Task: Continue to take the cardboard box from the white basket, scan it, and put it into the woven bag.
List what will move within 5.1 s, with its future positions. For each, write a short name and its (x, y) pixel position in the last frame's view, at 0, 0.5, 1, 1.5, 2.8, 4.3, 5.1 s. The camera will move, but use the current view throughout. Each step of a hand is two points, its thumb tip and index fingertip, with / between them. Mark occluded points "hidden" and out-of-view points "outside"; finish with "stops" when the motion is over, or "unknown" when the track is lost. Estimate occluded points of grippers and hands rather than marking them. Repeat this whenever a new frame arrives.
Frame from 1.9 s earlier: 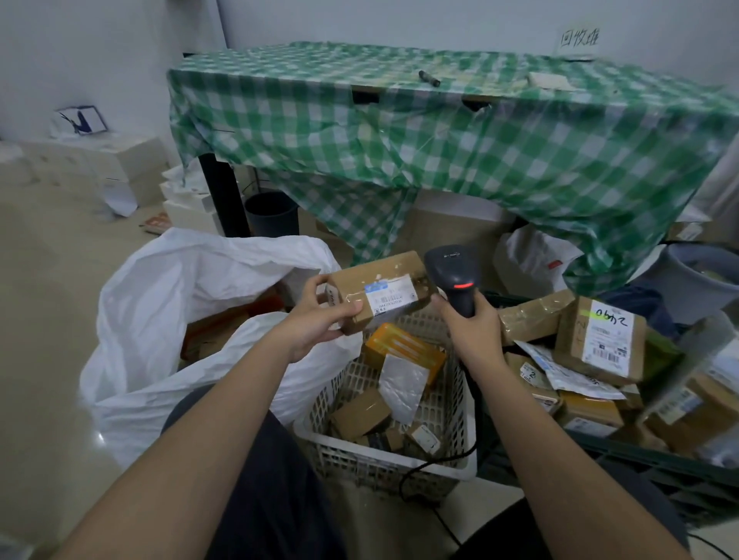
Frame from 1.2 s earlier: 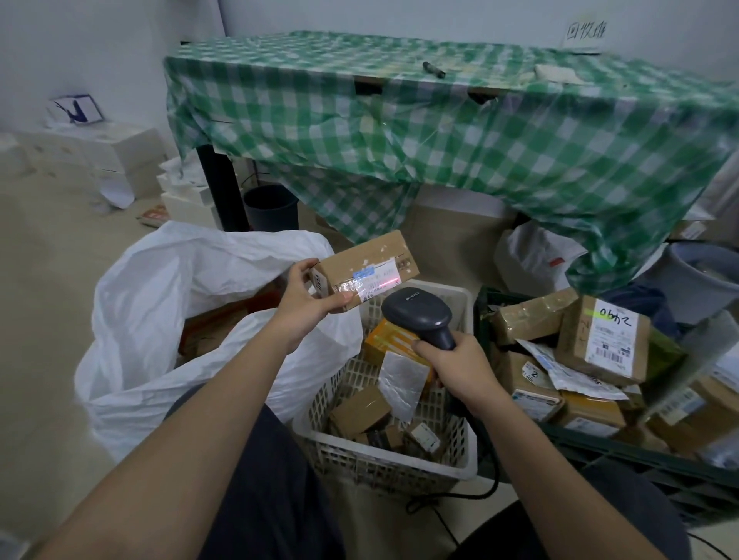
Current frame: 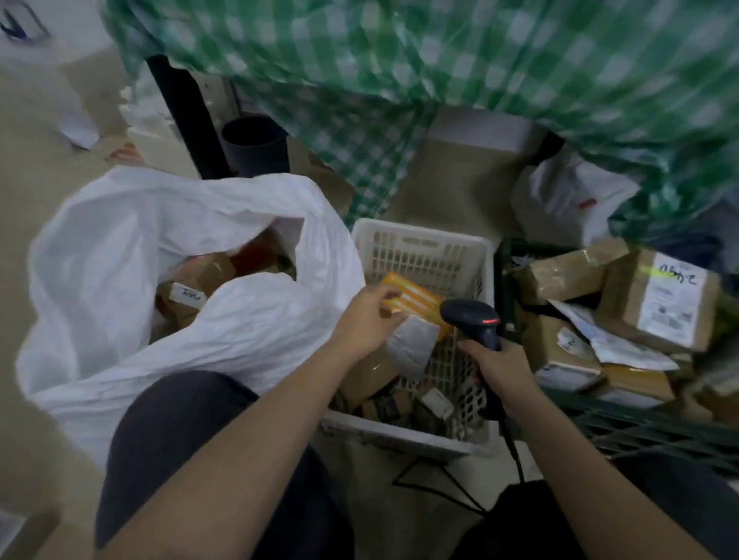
black barcode scanner: (473, 322) (469, 333) (486, 321) (514, 283) (502, 246) (433, 284) (438, 322)
slim cardboard box marked 1-3: (432, 408) (438, 396) (438, 367) (434, 298) (392, 260) (194, 284) (194, 284)
left hand: (402, 319)/(397, 300) (435, 396)/(432, 379) (443, 368)/(440, 355) (394, 285)/(402, 295) (378, 301)/(356, 272) (315, 242)/(296, 197) (401, 379)/(381, 343)
right hand: (457, 343)/(466, 348) (459, 351)/(469, 365) (473, 340)/(479, 350) (483, 295)/(489, 291) (474, 270)/(482, 278) (418, 308)/(426, 321) (429, 341)/(434, 343)

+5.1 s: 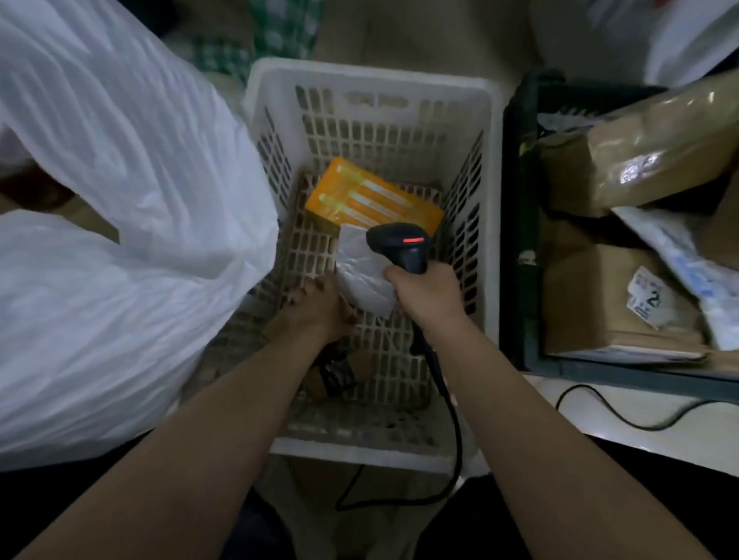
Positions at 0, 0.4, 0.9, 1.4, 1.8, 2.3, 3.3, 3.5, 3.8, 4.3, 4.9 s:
black barcode scanner: (402, 246) (431, 219) (705, 268) hidden hidden outside hidden hidden hidden (225, 174) (431, 297)
cardboard box with purple print and large label: (303, 312) (362, 294) (375, 215) (302, 217) (297, 260) (288, 200) (157, 124) (118, 110) outside outside outside
left hand: (357, 324)/(326, 272) (373, 300)/(336, 232) (202, 253)/(143, 137) unknown
right hand: (388, 279)/(396, 282) (403, 256)/(416, 277) (619, 284)/(562, 291) unknown

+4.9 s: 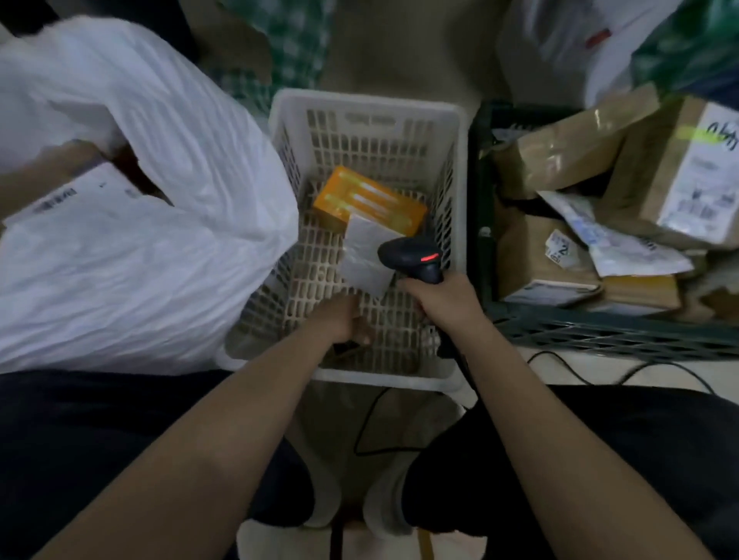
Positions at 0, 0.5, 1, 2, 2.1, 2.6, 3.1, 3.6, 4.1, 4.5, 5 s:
black barcode scanner: (413, 259) (416, 245) (478, 166) (338, 212) (310, 189) (215, 150) (380, 180) (416, 184) (407, 189) (462, 156) (520, 174)
small cardboard box with black tape: (349, 336) (363, 308) (360, 236) (171, 144) (122, 136) outside hidden hidden hidden hidden hidden
small white mailer pouch: (367, 256) (367, 256) (367, 256) (367, 256) (367, 256) (367, 256) (367, 256) (375, 256) (378, 250) (389, 195) (377, 248)
left hand: (369, 336)/(362, 306) (368, 306)/(361, 290) (311, 206)/(308, 188) (61, 123)/(30, 83) outside outside (163, 133)/(161, 103) (368, 233)/(356, 200) (364, 216)/(362, 219) (380, 193)/(379, 198) (313, 188)/(299, 164)
right hand: (404, 285)/(418, 296) (404, 268)/(412, 278) (425, 203)/(438, 194) (330, 298)/(352, 337) (288, 273)/(318, 296) (211, 205)/(230, 219) (361, 218)/(369, 232) (400, 206)/(404, 217) (394, 211)/(397, 217) (421, 165)/(439, 170) (415, 246)/(450, 214)

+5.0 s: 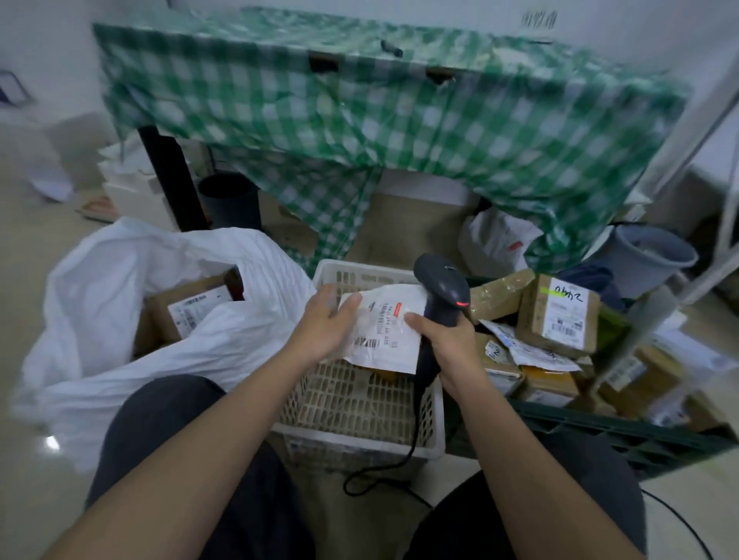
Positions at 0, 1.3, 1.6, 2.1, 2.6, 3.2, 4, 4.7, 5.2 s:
black barcode scanner: (443, 289) (388, 283) (380, 285) (340, 269) (342, 287) (417, 299) (407, 311) (476, 270) (469, 266)
small white mailer pouch: (385, 328) (339, 260) (331, 258) (184, 252) hidden hidden hidden hidden hidden
orange and yellow box: (358, 332) (358, 332) (358, 332) (358, 332) (358, 332) (373, 341) (362, 360) (389, 291) (382, 273)
left hand: (364, 288)/(353, 283) (310, 247)/(310, 246) (301, 246)/(301, 245) (157, 231)/(158, 230) (216, 256)/(214, 248) (377, 328)/(375, 312) (366, 361)/(378, 319) (394, 270)/(378, 259) (345, 249)/(348, 256)
right hand: (403, 317)/(418, 304) (379, 317)/(385, 329) (371, 319)/(376, 334) (331, 300)/(334, 307) (335, 315)/(338, 321) (402, 316)/(407, 318) (401, 328)/(402, 333) (451, 279)/(454, 282) (424, 287)/(445, 274)

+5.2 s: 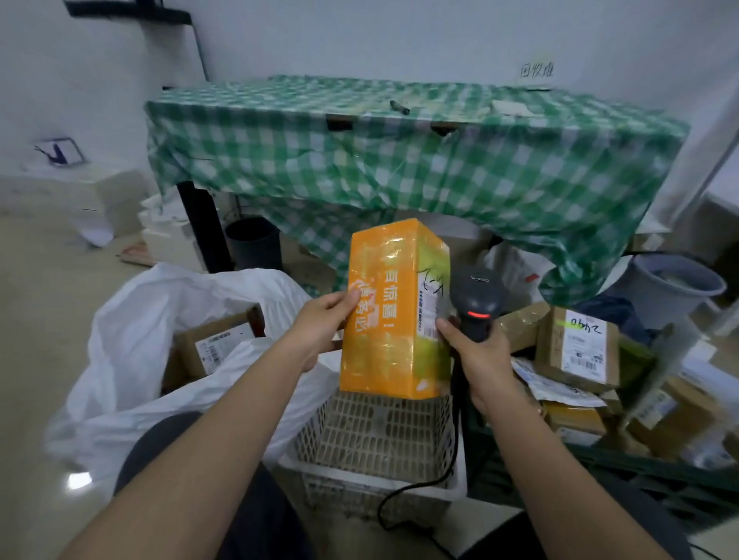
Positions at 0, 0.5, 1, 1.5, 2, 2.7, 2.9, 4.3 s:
black barcode scanner: (478, 301) (468, 293) (438, 346) (416, 394) (437, 397) (462, 410) (455, 392) (334, 270)
orange and yellow box: (396, 309) (385, 320) (378, 418) (365, 460) (377, 441) (395, 417) (395, 410) (185, 258)
left hand: (360, 289)/(363, 295) (388, 321)/(366, 310) (391, 413)/(378, 364) (370, 435)/(354, 397) (343, 422)/(334, 400) (386, 384)/(361, 357) (384, 366)/(360, 348) (200, 235)/(160, 217)
right hand: (435, 322)/(455, 310) (434, 313)/(449, 303) (420, 381)/(436, 356) (403, 426)/(417, 401) (416, 424)/(432, 406) (441, 435)/(449, 426) (437, 418)/(445, 404) (321, 295)/(330, 298)

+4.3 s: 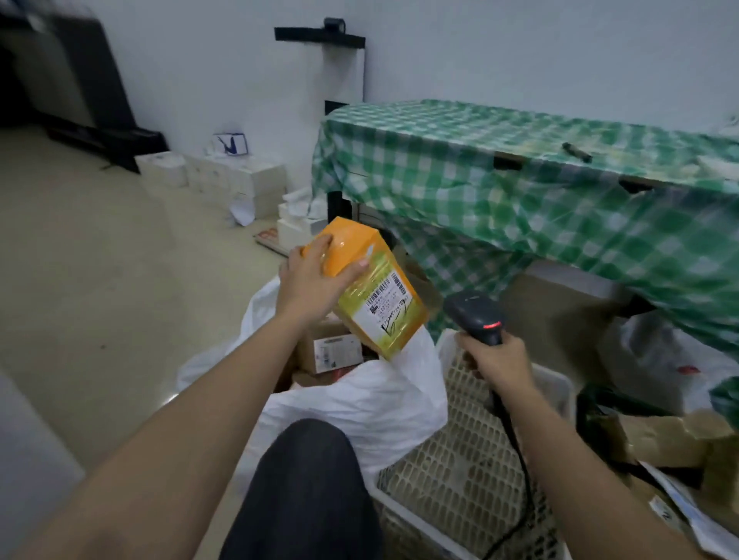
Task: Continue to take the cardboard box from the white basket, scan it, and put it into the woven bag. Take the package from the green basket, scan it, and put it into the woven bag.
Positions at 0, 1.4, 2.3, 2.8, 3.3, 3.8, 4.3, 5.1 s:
black barcode scanner: (477, 316) (391, 306) (436, 232) (607, 340) outside outside outside (628, 458)
orange and yellow box: (367, 286) (264, 398) stops
white woven bag: (329, 381) (323, 395) (299, 348) (269, 351) (282, 350) stops
cardboard box marked 2490: outside outside outside outside outside outside (674, 487) (562, 504)
left hand: (366, 258)/(331, 232) (272, 313)/(261, 316) (224, 262)/(210, 243) (470, 311)/(471, 288) (690, 468)/(675, 446) outside/(733, 444) (648, 447)/(607, 416) (536, 477)/(515, 443)
right hand: (456, 338)/(467, 344) (382, 333)/(388, 330) (419, 264)/(428, 256) (589, 378)/(591, 375) outside outside (727, 477)/outside (595, 482)/(589, 466)

